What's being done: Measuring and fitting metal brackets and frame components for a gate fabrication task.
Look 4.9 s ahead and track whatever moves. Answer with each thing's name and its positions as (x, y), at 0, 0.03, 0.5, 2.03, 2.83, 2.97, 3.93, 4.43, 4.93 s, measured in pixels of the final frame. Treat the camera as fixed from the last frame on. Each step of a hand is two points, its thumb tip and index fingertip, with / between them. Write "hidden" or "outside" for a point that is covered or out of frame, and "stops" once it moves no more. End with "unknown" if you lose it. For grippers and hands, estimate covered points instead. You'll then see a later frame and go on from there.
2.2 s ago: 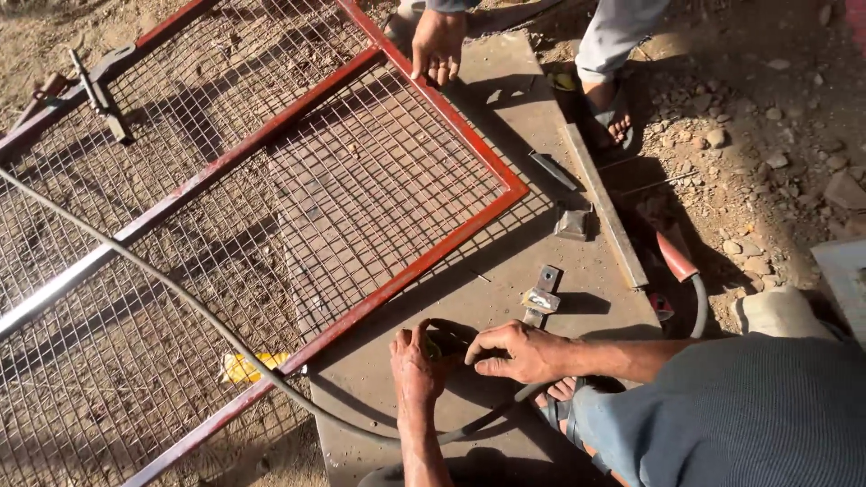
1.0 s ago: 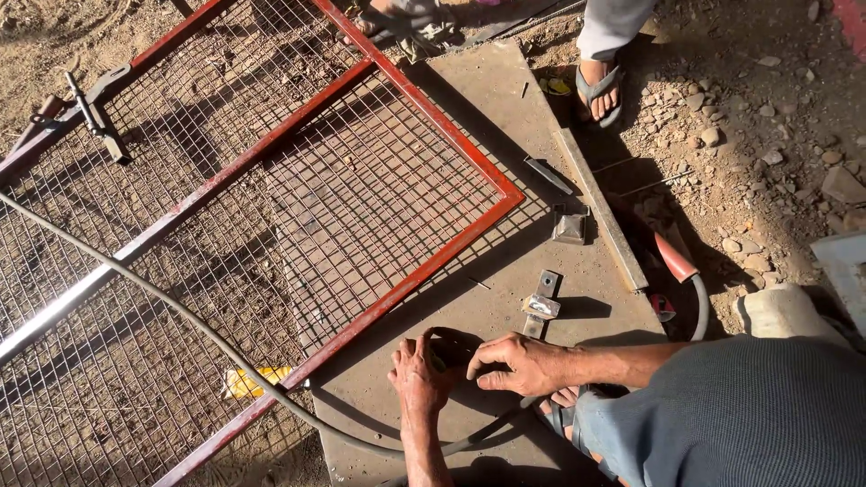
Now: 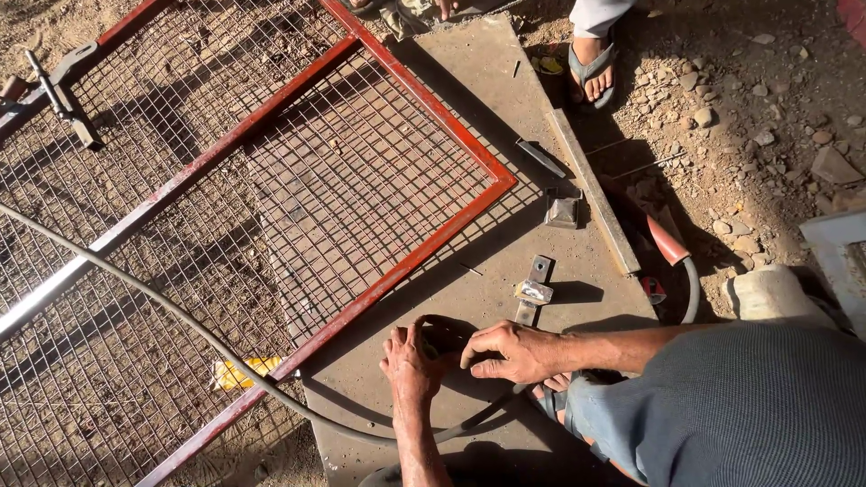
grey metal hinge: hidden hidden hidden hidden (488, 320) (486, 327) (503, 337) (487, 326) (473, 321)
left hand: (457, 358)/(422, 320) (457, 358)/(423, 320) (458, 358)/(423, 320) (443, 326)/(418, 311) (508, 352)/(465, 307) (509, 355)/(473, 308) (501, 344)/(492, 326) (474, 319)/(484, 324) (463, 315)/(459, 325)

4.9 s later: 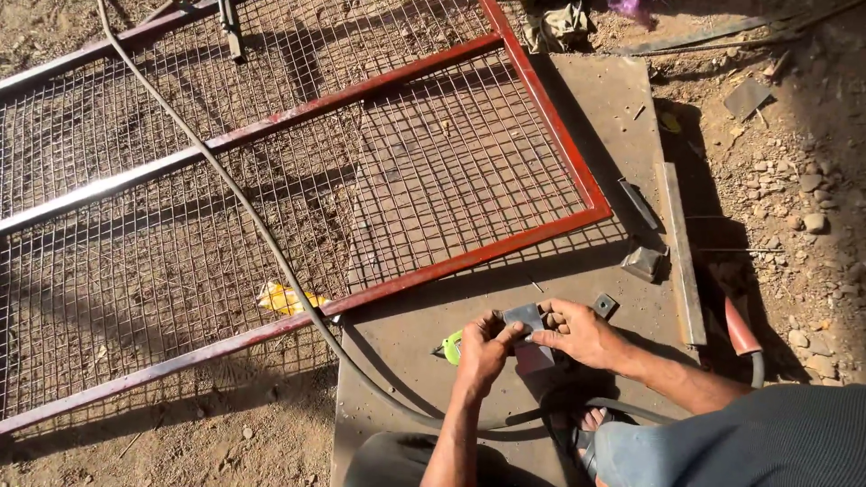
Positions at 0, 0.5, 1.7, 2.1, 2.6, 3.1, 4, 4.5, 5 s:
grey metal hinge: (526, 333) (516, 299) (515, 260) (516, 259) (518, 258) (513, 258) (441, 253) (524, 277) (504, 268)
green tape measure: (453, 348) (453, 348) (453, 348) (453, 348) (453, 348) (453, 348) (499, 359) (562, 298) (624, 260)
left hand: (519, 323)/(512, 331) (502, 304)/(502, 299) (506, 271)/(491, 246) (509, 272)/(493, 249) (512, 273)/(497, 251) (506, 274)/(505, 252) (461, 266)/(452, 260) (542, 299)/(537, 284) (518, 286)/(509, 290)
right hand: (536, 337)/(532, 313) (528, 305)/(526, 277) (532, 259)/(531, 244) (528, 258)/(526, 238) (530, 258)/(527, 232) (565, 292)/(562, 272) (500, 365)/(487, 331) (557, 312)/(563, 271) (617, 260)/(620, 256)

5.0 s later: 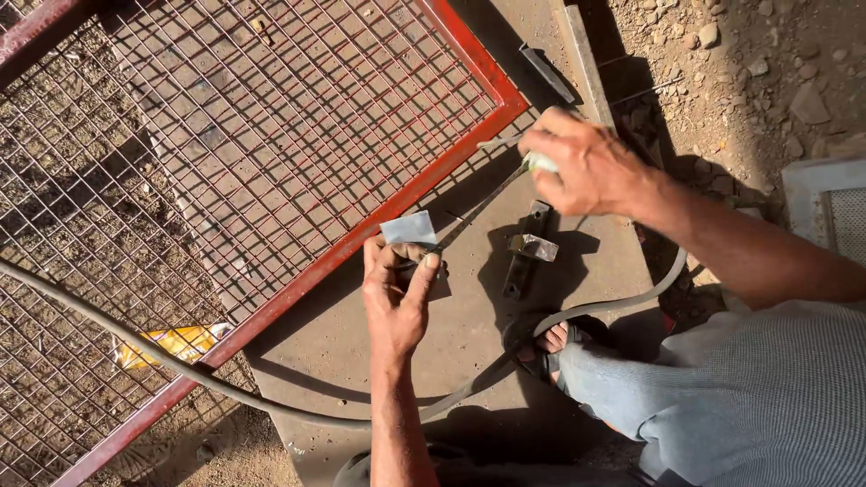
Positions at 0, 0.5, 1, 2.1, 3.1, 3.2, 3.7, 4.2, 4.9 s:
grey metal hinge: (411, 238) (414, 228) (414, 211) (420, 212) stops
green tape measure: (544, 162) (626, 45) (609, 41) (578, 52) stops
left hand: (438, 258)/(427, 264) (421, 239)/(405, 220) (423, 223)/(373, 196) (432, 222)/(385, 196) stops
right hand: (540, 171)/(541, 164) (599, 69)/(608, 55) (590, 65)/(598, 54) (560, 74)/(568, 53) stops

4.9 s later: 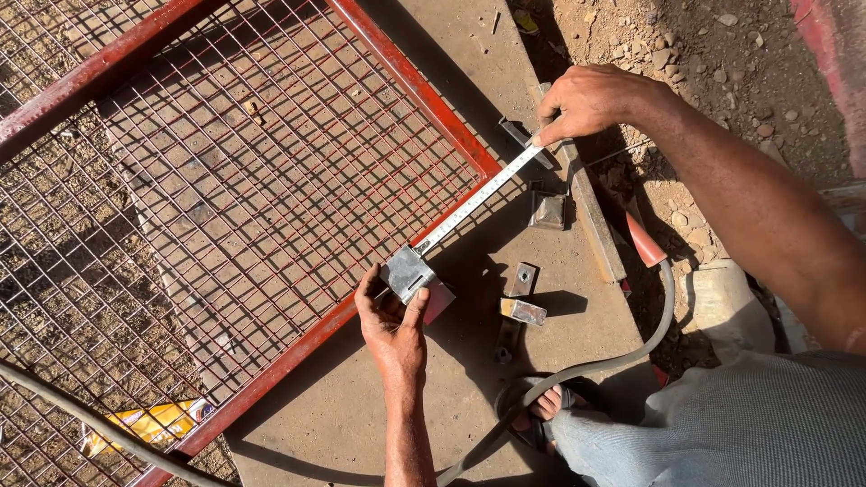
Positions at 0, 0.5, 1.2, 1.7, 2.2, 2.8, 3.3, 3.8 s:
grey metal hinge: (413, 279) (413, 279) (413, 279) (413, 277) (416, 284) (413, 283) (446, 339) (453, 350)
green tape measure: (559, 122) (560, 122) (558, 122) (557, 123) (556, 126) (560, 125) (592, 167) (581, 194)
left hand: (425, 291)/(377, 267) (425, 291)/(377, 267) (425, 291)/(378, 267) (425, 289)/(376, 266) (425, 289)/(380, 267) (425, 293)/(382, 270) (446, 343)/(424, 308) (415, 403)/(368, 372)
right hand: (544, 146)/(551, 121) (545, 147)/(551, 122) (543, 145)/(551, 122) (544, 145)/(551, 121) (545, 146)/(557, 137) (549, 144)/(554, 116) (578, 182)/(576, 177) (565, 213)/(562, 204)

